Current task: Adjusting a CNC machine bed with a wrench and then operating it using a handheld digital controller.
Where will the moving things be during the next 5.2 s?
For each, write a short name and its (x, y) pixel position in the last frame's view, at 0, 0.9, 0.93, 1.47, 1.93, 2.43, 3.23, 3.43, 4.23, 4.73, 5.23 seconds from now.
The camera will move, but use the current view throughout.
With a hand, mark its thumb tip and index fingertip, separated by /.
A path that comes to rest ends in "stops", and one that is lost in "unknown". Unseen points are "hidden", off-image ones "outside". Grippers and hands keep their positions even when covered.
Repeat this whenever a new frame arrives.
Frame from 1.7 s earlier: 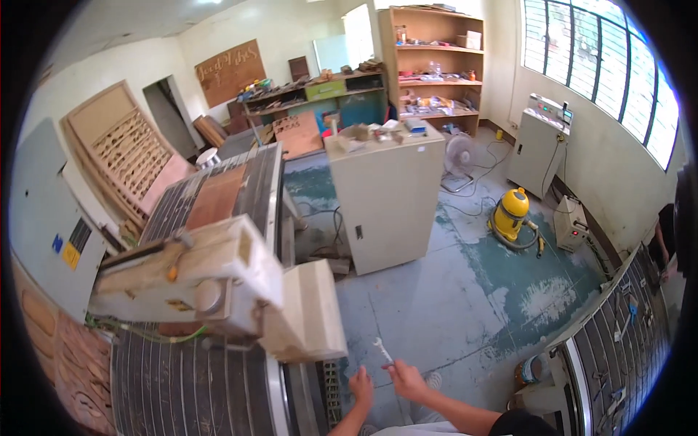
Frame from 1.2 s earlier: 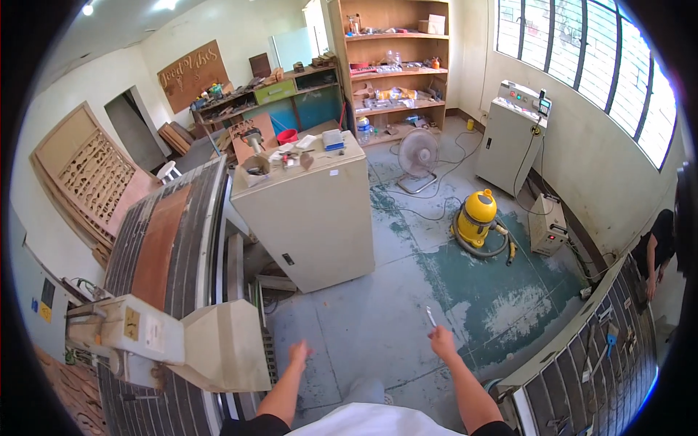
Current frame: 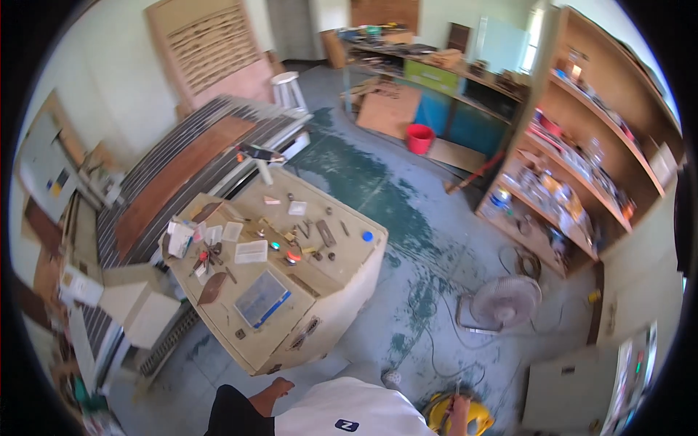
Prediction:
silver open-end wrench: (457, 390) (468, 184) (465, 179) (396, 127) (351, 110) (278, 108) (253, 131) (253, 131) (253, 131) (245, 131) (259, 129)
left hand: (294, 385)/(290, 388) (403, 314)/(406, 319) (402, 304)/(406, 310) (366, 198)/(370, 204) (316, 156)/(315, 160) (287, 132)/(273, 143) (294, 129)/(280, 145) (293, 129)/(280, 145) unknown
right hand: (457, 395)/(451, 397) (465, 187)/(464, 186) (463, 183)/(462, 183) (400, 128)/(398, 129) (354, 110)/(355, 111) (281, 105)/(281, 105) (254, 128)/(254, 130) (256, 128)/(257, 129) (260, 129)/(260, 132) (238, 129)/(236, 130) (267, 122)/(266, 124)

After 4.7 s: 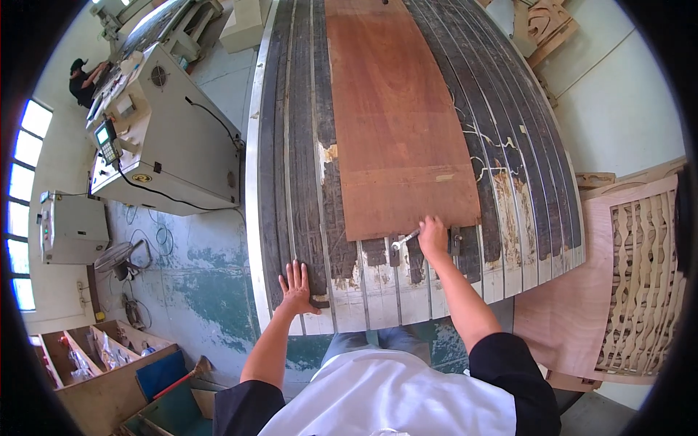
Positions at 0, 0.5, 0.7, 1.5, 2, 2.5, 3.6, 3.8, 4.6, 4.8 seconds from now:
silver open-end wrench: (408, 238) (389, 266) (382, 255) (409, 254) (449, 261) (463, 252) (445, 236) (448, 237) (462, 240) (458, 245)
right hand: (425, 227)/(426, 223) (388, 291)/(388, 287) (362, 268)/(360, 262) (429, 254)/(428, 261) (465, 262)/(463, 272) (477, 257)/(472, 266) (415, 233)/(422, 228) (445, 205)/(448, 206) (475, 242)/(474, 239) (464, 255)/(465, 250)

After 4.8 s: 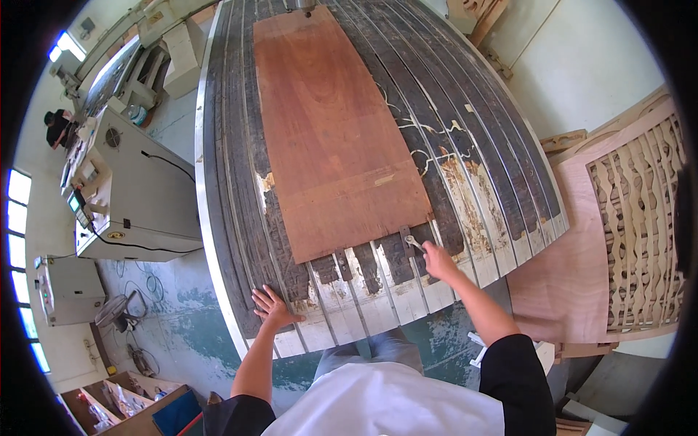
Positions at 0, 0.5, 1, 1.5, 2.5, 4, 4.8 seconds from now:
silver open-end wrench: (418, 245) (410, 250) (389, 251) (401, 250) (401, 240) (381, 428) (295, 381)
dark metal hold-down clamp: (408, 242) (408, 242) (408, 242) (408, 242) (409, 237) outside (252, 430)
left hand: (305, 321)/(260, 289) (378, 281)/(369, 265) (371, 287)/(366, 281) (363, 322)/(358, 317) (369, 320)/(363, 316) outside outside
right hand: (425, 254)/(425, 249) (415, 259)/(415, 261) (377, 257)/(372, 258) (398, 263)/(399, 266) (399, 241)/(408, 235) (388, 428)/(389, 427) (297, 387)/(300, 384)

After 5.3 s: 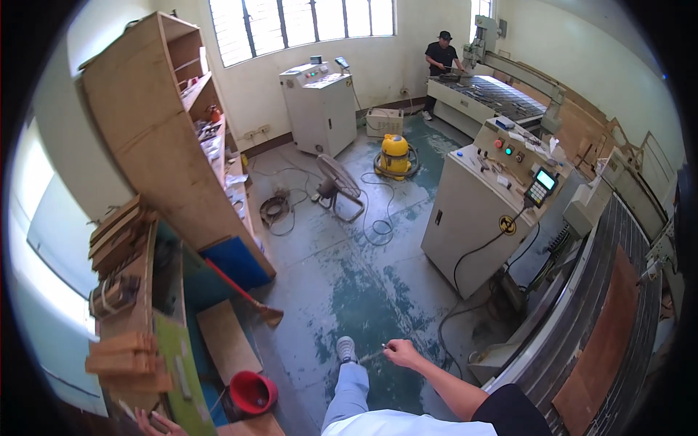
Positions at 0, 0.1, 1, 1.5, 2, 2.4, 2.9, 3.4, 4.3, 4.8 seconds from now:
silver open-end wrench: (386, 348) (381, 324) (429, 159) (458, 131) (495, 129) (526, 140) (549, 174) (563, 198) (603, 191) (599, 194)
dark metal hold-down clamp: (371, 356) hidden hidden hidden (488, 135) (519, 144) hidden hidden hidden hidden
left hand: (152, 413)/(144, 414) (163, 363)/(162, 367) (325, 228)/(323, 232) (374, 167)/(370, 169) (444, 140)/(441, 142) (464, 147)/(460, 148) (509, 151)/(507, 151) (540, 154)/(538, 155) (587, 161)/(586, 162) (613, 191)/(612, 192)
right hand: (385, 351)/(388, 351) (380, 328)/(383, 328) (428, 160)/(427, 163) (457, 130)/(456, 134) (494, 128)/(493, 129) (525, 138)/(523, 139) (520, 197)/(520, 201) (561, 196)/(559, 197) (600, 188)/(602, 191) (597, 189)/(597, 191)

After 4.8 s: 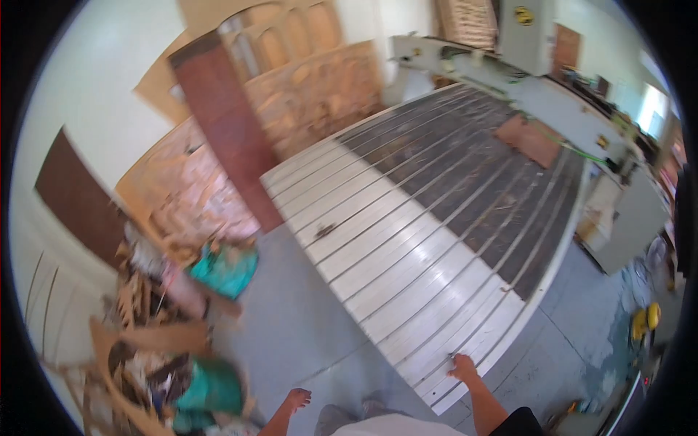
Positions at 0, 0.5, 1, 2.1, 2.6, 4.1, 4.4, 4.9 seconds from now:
silver open-end wrench: (452, 356) (452, 371) (381, 423) outside outside (628, 348) (641, 319) (668, 273)
dark metal hold-down clamp: hidden hidden hidden hidden hidden (626, 351) (640, 317) (666, 273)
dark metal hold-down clamp: (325, 230) (320, 233) hidden hidden hidden (653, 331) (663, 296) (678, 253)
left hand: (310, 392)/(310, 394) (310, 236)/(307, 230) (329, 231)/(318, 237) (325, 227)/(323, 233) (376, 311)/(376, 311) (625, 347)/(627, 340) (642, 316)/(641, 310) (665, 272)/(665, 268)
right hand: (446, 375)/(455, 364) (443, 381)/(446, 378) (371, 419)/(371, 425) outside outside (627, 351)/(624, 349) (639, 318)/(638, 317) (666, 272)/(664, 272)

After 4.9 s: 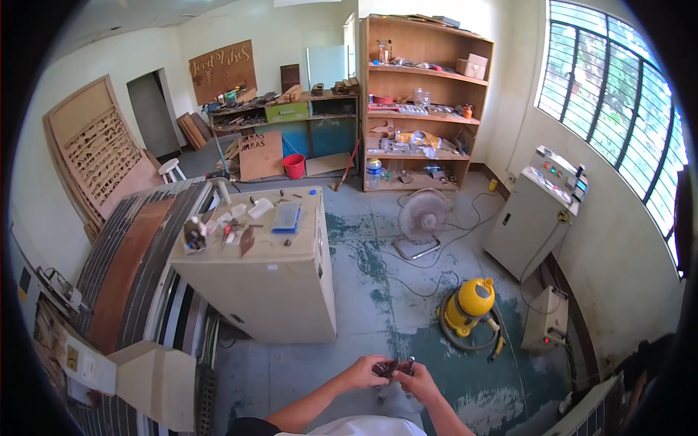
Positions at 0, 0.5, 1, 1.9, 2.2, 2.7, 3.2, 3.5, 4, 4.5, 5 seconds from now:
silver open-end wrench: (409, 364) (397, 216) (346, 159) (265, 117) (241, 120) (205, 140) (179, 172) (171, 190) (171, 195) stops
dark metal hold-down clamp: (401, 370) (394, 221) (345, 163) (267, 117) (242, 120) (206, 142) (183, 172) (176, 189) (175, 192) (173, 197) (170, 198)
dark metal hold-down clamp: (384, 368) (382, 227) (339, 168) (260, 122) (236, 125) (205, 146) (181, 174) (173, 189) (172, 190) (171, 191) hidden
left hand: (388, 380)/(392, 360) (389, 233)/(382, 221) (346, 170)/(338, 165) (262, 120)/(258, 123) (238, 124)/(235, 127) (209, 144)/(203, 147) (183, 172)/(181, 175) (173, 188)/(171, 191) stops
right hand: (394, 373)/(393, 370) (389, 227)/(388, 228) (346, 165)/(344, 168) (265, 120)/(263, 119) (241, 122)/(239, 122) (205, 143)/(206, 144) (181, 174)/(181, 172) (173, 192)/(173, 191) (174, 195)/(173, 194) stops

